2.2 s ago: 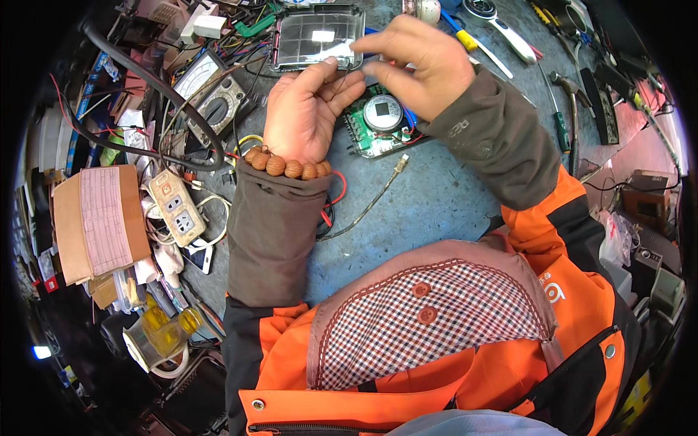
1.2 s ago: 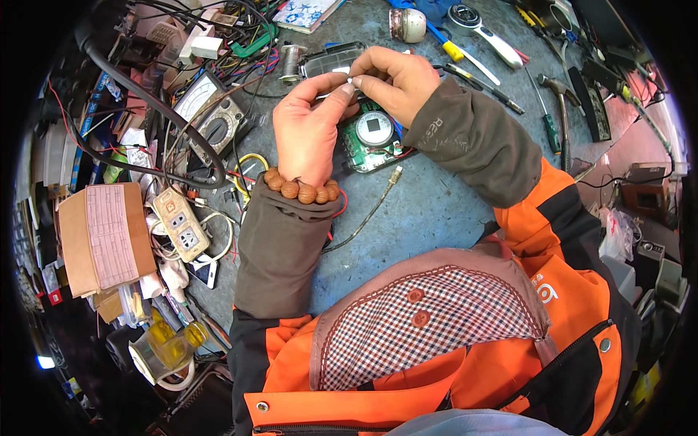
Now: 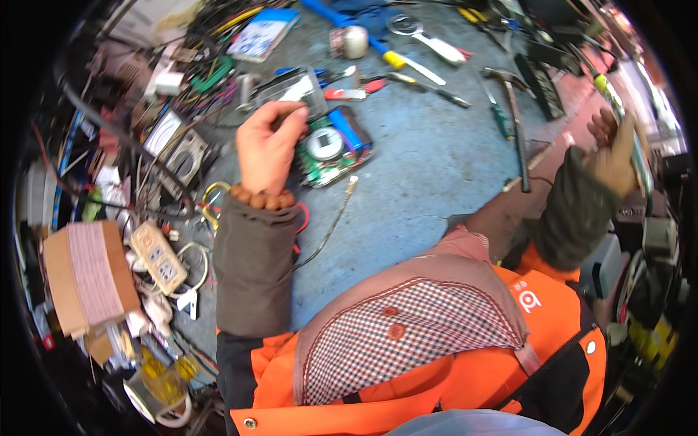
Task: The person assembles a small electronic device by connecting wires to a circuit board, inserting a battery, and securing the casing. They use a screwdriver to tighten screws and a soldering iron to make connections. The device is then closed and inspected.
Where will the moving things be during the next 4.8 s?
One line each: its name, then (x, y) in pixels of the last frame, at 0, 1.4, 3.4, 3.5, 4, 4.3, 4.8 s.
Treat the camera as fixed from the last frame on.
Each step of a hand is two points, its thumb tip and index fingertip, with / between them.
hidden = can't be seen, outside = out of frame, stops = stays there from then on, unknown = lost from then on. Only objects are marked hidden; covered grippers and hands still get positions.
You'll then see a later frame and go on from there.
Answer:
soldering iron with clear handle and yellow collar: (619, 114) (394, 150) (308, 100) (319, 88) (604, 145) (584, 140) (584, 141)
left hand: (301, 113)/(302, 107) (301, 111)/(304, 107) (310, 110)/(312, 106) (307, 112)/(307, 106) (290, 119)/(291, 114) (282, 118)/(283, 111) (277, 119)/(278, 114)
right hand: (618, 109)/(608, 102) (380, 158)/(376, 137) (313, 116)/(293, 98) (325, 105)/(303, 86) (603, 132)/(604, 117) (587, 124)/(584, 124) (582, 125)/(579, 126)

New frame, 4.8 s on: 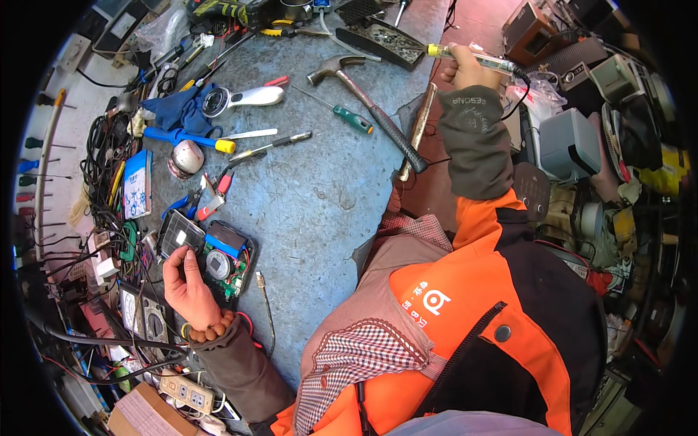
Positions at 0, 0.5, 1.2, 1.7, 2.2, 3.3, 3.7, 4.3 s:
soldering iron with clear handle and yellow collar: (469, 57) (477, 47) (239, 216) (235, 231) (236, 227) stops
left hand: (187, 255)/(186, 249) (201, 250)/(200, 246) (202, 252)/(201, 241) (203, 248)/(205, 237) stops
right hand: (453, 44)/(452, 47) (461, 37)/(461, 48) (222, 226)/(222, 214) (220, 246)/(220, 234) (221, 241)/(218, 229) unknown

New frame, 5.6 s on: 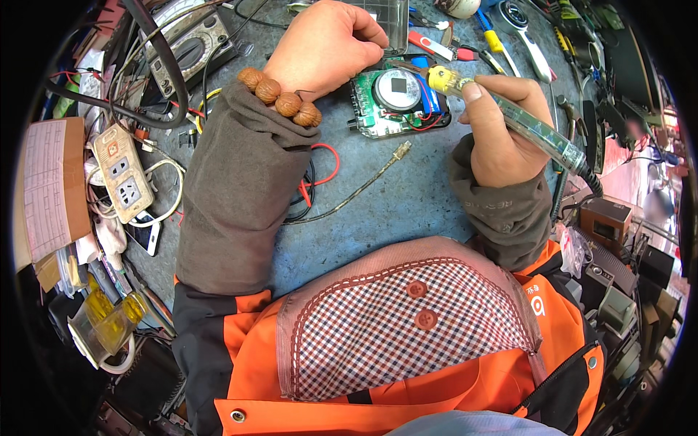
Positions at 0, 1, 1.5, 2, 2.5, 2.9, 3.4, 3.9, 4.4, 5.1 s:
black plastic back cover with clip: (384, 19) (384, 19) (384, 19) (384, 19) (384, 19) (384, 19) (384, 19) (365, 16) (386, 14) (397, 85)
device body with green circuit board and blue battery: (400, 97) (400, 97) (400, 97) (400, 97) (400, 97) (400, 97) (400, 97) (400, 97) (400, 97) (383, 125)
soldering iron with clear handle and yellow collar: (502, 107) (498, 108) (508, 110) (584, 160) (644, 224) (632, 159) (638, 156) stops
right hand: (469, 89)/(476, 81) (463, 93)/(472, 83) (476, 93)/(486, 85) (588, 145)/(586, 136) (652, 211)/(644, 209) (638, 142)/(626, 150) (567, 49)/(562, 32) (380, 15)/outside (417, 12)/outside (414, 126)/(420, 77)

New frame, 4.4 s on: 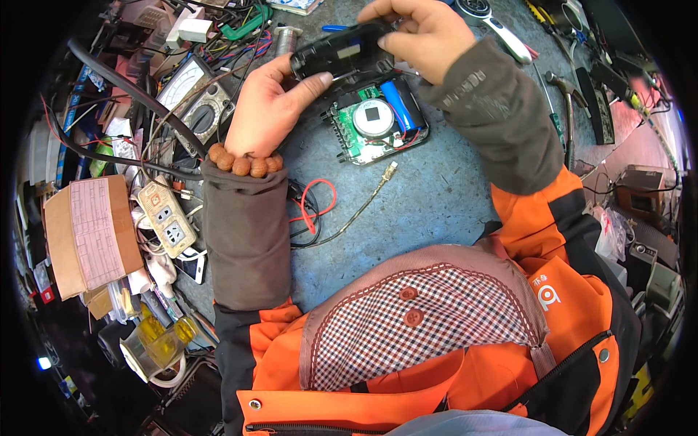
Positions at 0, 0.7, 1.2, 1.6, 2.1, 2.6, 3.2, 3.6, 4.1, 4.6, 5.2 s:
black plastic back cover with clip: (344, 54) (371, 114) (370, 112) (366, 120) (364, 127) (368, 124) (374, 123) (372, 124) (368, 115) (399, 117) (384, 86)
device body with green circuit board and blue battery: (378, 121) (372, 151) (357, 132) (360, 138) (358, 142) (358, 140) (379, 145) (375, 149) (364, 139) (375, 120) (373, 96)
left hand: (330, 84)/(327, 64) (318, 121)/(344, 75) (327, 92)/(339, 75) (341, 95)/(343, 96) (339, 99)/(339, 102) (341, 95)/(338, 100) (346, 103)/(341, 97) (337, 92)/(337, 94) (365, 105)/(364, 70) (357, 57)/(389, 65) (364, 75)/(379, 46)
right hand: (376, 40)/(360, 24) (402, 145)/(390, 101) (416, 142)/(386, 85) (413, 145)/(370, 90) (418, 145)/(366, 96) (415, 143)/(362, 95) (410, 144)/(353, 94) (398, 141)/(348, 87) (392, 125)/(351, 65) (395, 124)/(376, 66) (392, 163)/(383, 29)

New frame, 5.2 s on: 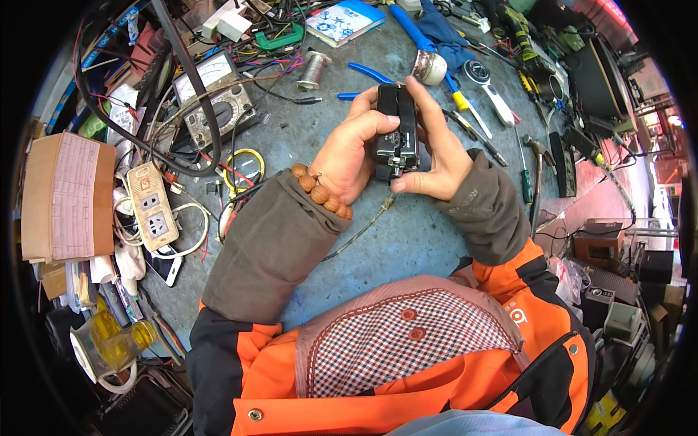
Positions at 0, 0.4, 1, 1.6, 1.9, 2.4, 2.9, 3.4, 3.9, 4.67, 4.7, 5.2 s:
black plastic back cover with clip: (407, 129) (403, 134) (400, 137) (397, 139) (401, 139) (398, 146) (397, 148) (379, 114) (378, 115) (385, 106) (384, 106) (356, 198)
device body with green circuit board and blue battery: (387, 135) (379, 140) (379, 143) (377, 145) (379, 145) (377, 150) (377, 152) (377, 150) (377, 150) (372, 124) (371, 124) (353, 156)
left hand: (388, 116)/(400, 93) (379, 98)/(383, 98) (376, 101)/(388, 101) (366, 92)/(400, 105) (376, 102)/(391, 99) (367, 104)/(387, 98) (372, 92)/(389, 100) (366, 98)/(383, 94) (365, 98)/(378, 102) (410, 163)/(363, 93) (422, 169)/(366, 91) (335, 199)/(342, 158)
right hand: (392, 196)/(409, 80) (392, 197)/(405, 81) (391, 201)/(400, 85) (392, 201)/(396, 87) (392, 204)/(401, 85) (393, 199)/(392, 91) (385, 200)/(389, 92) (412, 109)/(413, 77) (406, 113)/(392, 101) (405, 118)/(378, 122) (404, 119)/(377, 123) (400, 187)/(379, 142)

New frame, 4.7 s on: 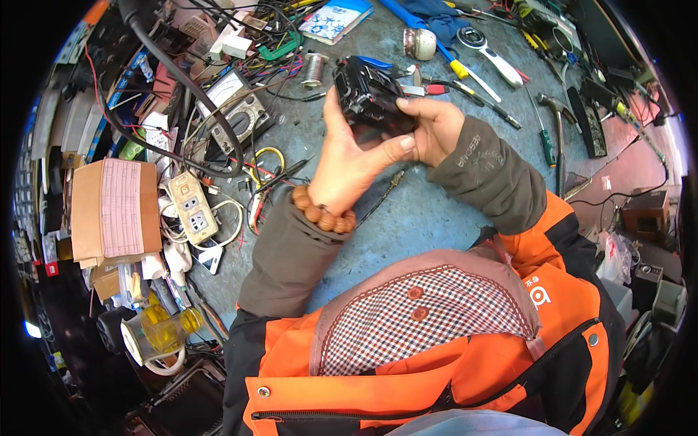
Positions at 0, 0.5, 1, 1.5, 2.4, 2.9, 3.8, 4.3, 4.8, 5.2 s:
black plastic back cover with clip: (374, 89) (361, 179) (350, 175) (348, 177) (374, 164) (380, 160) (382, 158) (357, 162) stops
device body with green circuit board and blue battery: (365, 109) (351, 141) (367, 160) (368, 169) (393, 162) (394, 152) (393, 152) (383, 182) stops
left hand: (413, 141)/(353, 80) (340, 182)/(345, 144) (377, 205)/(323, 128) (356, 210)/(330, 141) (379, 195)/(351, 133) (380, 190)/(358, 132) (390, 183)/(358, 124) (402, 221)/(399, 210) (414, 263)/(421, 246) (414, 250)/(411, 211)
right hand: (400, 98)/(378, 106) (399, 162)/(380, 124) (361, 215)/(381, 173) (359, 94)/(355, 86) (371, 65)/(362, 63) (402, 152)/(394, 149) (411, 150)/(400, 145) (447, 141)/(441, 126) (436, 260)/(429, 250) (423, 242)/(430, 224)

